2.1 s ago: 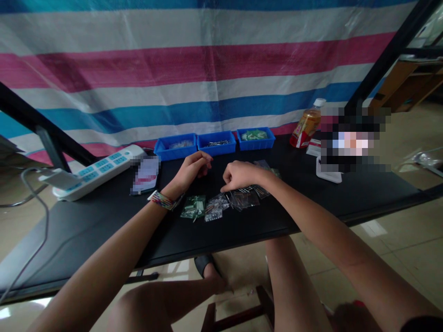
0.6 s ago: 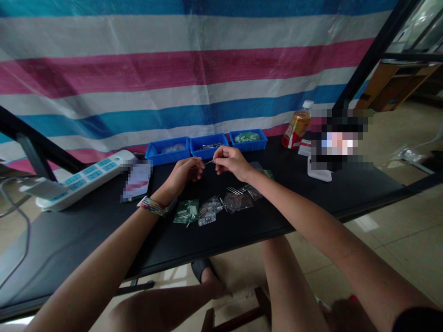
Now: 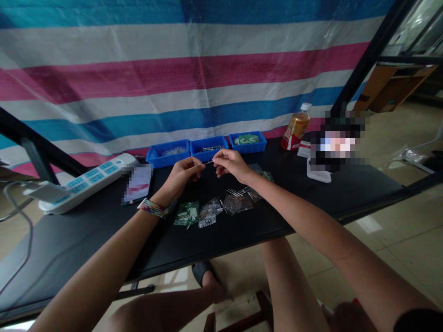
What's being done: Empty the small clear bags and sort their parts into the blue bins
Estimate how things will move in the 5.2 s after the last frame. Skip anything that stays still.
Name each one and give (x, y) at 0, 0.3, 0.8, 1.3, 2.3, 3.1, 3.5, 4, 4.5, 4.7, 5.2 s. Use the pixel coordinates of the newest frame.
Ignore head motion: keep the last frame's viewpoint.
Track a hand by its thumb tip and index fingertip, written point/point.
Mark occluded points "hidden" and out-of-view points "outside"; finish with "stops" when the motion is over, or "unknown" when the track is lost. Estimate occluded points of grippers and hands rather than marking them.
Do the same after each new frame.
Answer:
thin metal pin: (208, 162) (208, 159) hidden hidden (219, 183) stops
thin metal pin: hidden hidden hidden hidden (208, 169) (208, 166) (210, 160) (212, 171) (214, 181) (212, 176) (209, 168)
right hand: (211, 160)/(214, 160) (214, 157)/(218, 155) (221, 174)/(223, 175) (227, 196)/(225, 196) (208, 168)/(212, 168) (211, 165)/(214, 163) (213, 158)/(219, 157) (225, 183)/(223, 181) (224, 184)/(222, 184) (219, 179)/(219, 178) (211, 169)/(214, 166)

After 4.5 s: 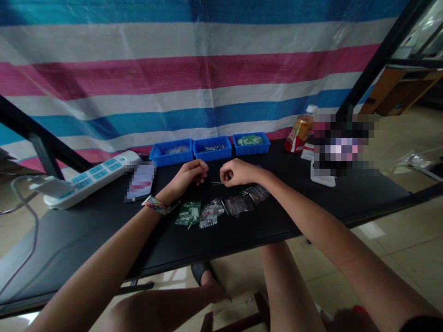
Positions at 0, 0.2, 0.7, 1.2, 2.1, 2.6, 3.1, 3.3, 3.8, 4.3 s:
thin metal pin: (216, 184) (216, 184) (216, 184) (216, 184) (216, 184) (216, 184) (214, 175) (213, 172) (215, 167) (214, 166)
thin metal pin: (217, 182) (214, 176) (212, 168) (214, 165) (214, 166) hidden hidden hidden hidden hidden
right hand: (226, 185)/(225, 184) (221, 179)/(221, 178) (214, 170)/(217, 166) (216, 167)/(219, 164) (218, 166)/(221, 163) (218, 170)/(219, 170) (215, 178)/(216, 178) (214, 174)/(215, 173) (213, 166)/(219, 165) (216, 167)/(219, 164)

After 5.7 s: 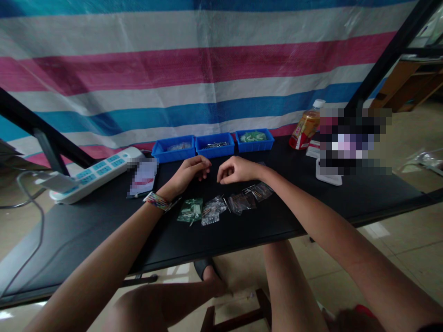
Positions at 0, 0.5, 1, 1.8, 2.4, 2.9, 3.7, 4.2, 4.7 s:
clear bag of silvery parts: (212, 213) (212, 213) (212, 213) (212, 213) (212, 213) (212, 213) (212, 213) (216, 168) (212, 163)
thin metal pin: (226, 202) (225, 201) (216, 185) (213, 167) (213, 161) (213, 162) hidden hidden hidden
left hand: (211, 165)/(209, 166) (212, 166)/(210, 167) (212, 166)/(211, 168) (212, 165)/(210, 170) (211, 160)/(207, 166) (210, 163)/(207, 165) (208, 163)/(209, 164) (212, 164)/(211, 170) (204, 153)/(207, 174)
right hand: (222, 183)/(218, 184) (226, 194)/(221, 197) (223, 186)/(219, 184) (212, 168)/(218, 166) (216, 162)/(220, 160) (217, 163)/(220, 161) (215, 200)/(217, 194) (218, 163)/(222, 163) (217, 163)/(218, 162)

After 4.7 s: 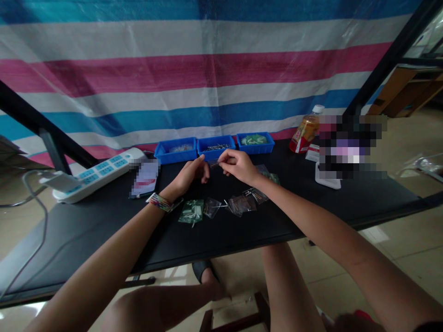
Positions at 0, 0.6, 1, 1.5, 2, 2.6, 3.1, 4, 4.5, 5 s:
clear bag of silvery parts: (214, 165) (183, 148) (183, 148) (183, 149) (183, 149) (183, 149) (183, 149) (183, 149) hidden hidden
clear bag of small pale parts: (212, 207) (212, 207) (210, 208) (213, 174) (215, 165) (213, 166) (216, 170) (212, 170) (182, 145) (183, 147)
clear bag of green parts: (192, 211) (192, 211) (192, 211) (192, 211) (192, 211) (192, 211) (192, 211) (192, 211) (191, 212) (195, 194)
left hand: (206, 155)/(208, 176) (185, 145)/(180, 144) (192, 156)/(192, 148) (211, 162)/(211, 172) (214, 166)/(210, 168) (211, 164)/(205, 169) (215, 166)/(210, 170) (211, 161)/(209, 169) (182, 145)/(179, 146) unknown
right hand: (219, 165)/(219, 164) (220, 169)/(212, 167) (206, 213)/(214, 196) (211, 179)/(215, 175) (214, 165)/(218, 164) (216, 165)/(220, 163) (216, 165)/(215, 166) (216, 164)/(214, 164) (207, 209)/(193, 211) (201, 189)/(199, 192)

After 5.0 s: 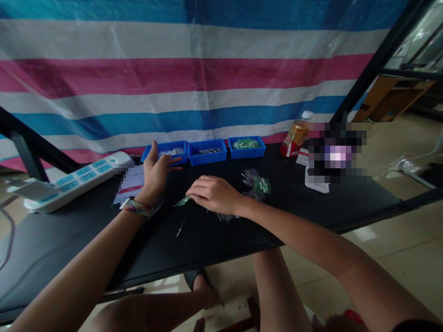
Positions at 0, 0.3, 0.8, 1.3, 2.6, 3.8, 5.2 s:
clear bag of small pale parts: (174, 151) (174, 151) (174, 151) (174, 151) (170, 158) (202, 159) (171, 152)
clear bag of green parts: (183, 201) (200, 168) (203, 169) (206, 167) hidden hidden hidden
right hand: (190, 196)/(187, 199) (203, 165)/(205, 169) (202, 167)/(209, 167) (209, 167)/(205, 164) (197, 182)/(197, 183) (198, 161)/(208, 162) (186, 207)/(186, 203)

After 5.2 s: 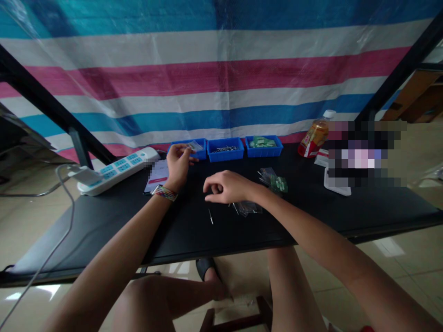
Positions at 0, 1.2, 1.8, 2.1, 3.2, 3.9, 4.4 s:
thin metal pin: (210, 216) (216, 164) (220, 164) (221, 163) (231, 145) hidden hidden
thin metal pin: (230, 201) (230, 201) (230, 201) (230, 201) (230, 201) (229, 177) (228, 163)
left hand: (192, 148)/(187, 147) (217, 165)/(212, 173) (219, 166)/(215, 169) (220, 167)/(216, 165) (218, 167)/(218, 167) (220, 168)/(220, 168) (220, 164)/(221, 169)
right hand: (207, 198)/(207, 195) (220, 166)/(218, 162) (224, 165)/(225, 162) (223, 161)/(227, 162) (234, 149)/(234, 149) (232, 203)/(230, 206) (227, 161)/(229, 162)

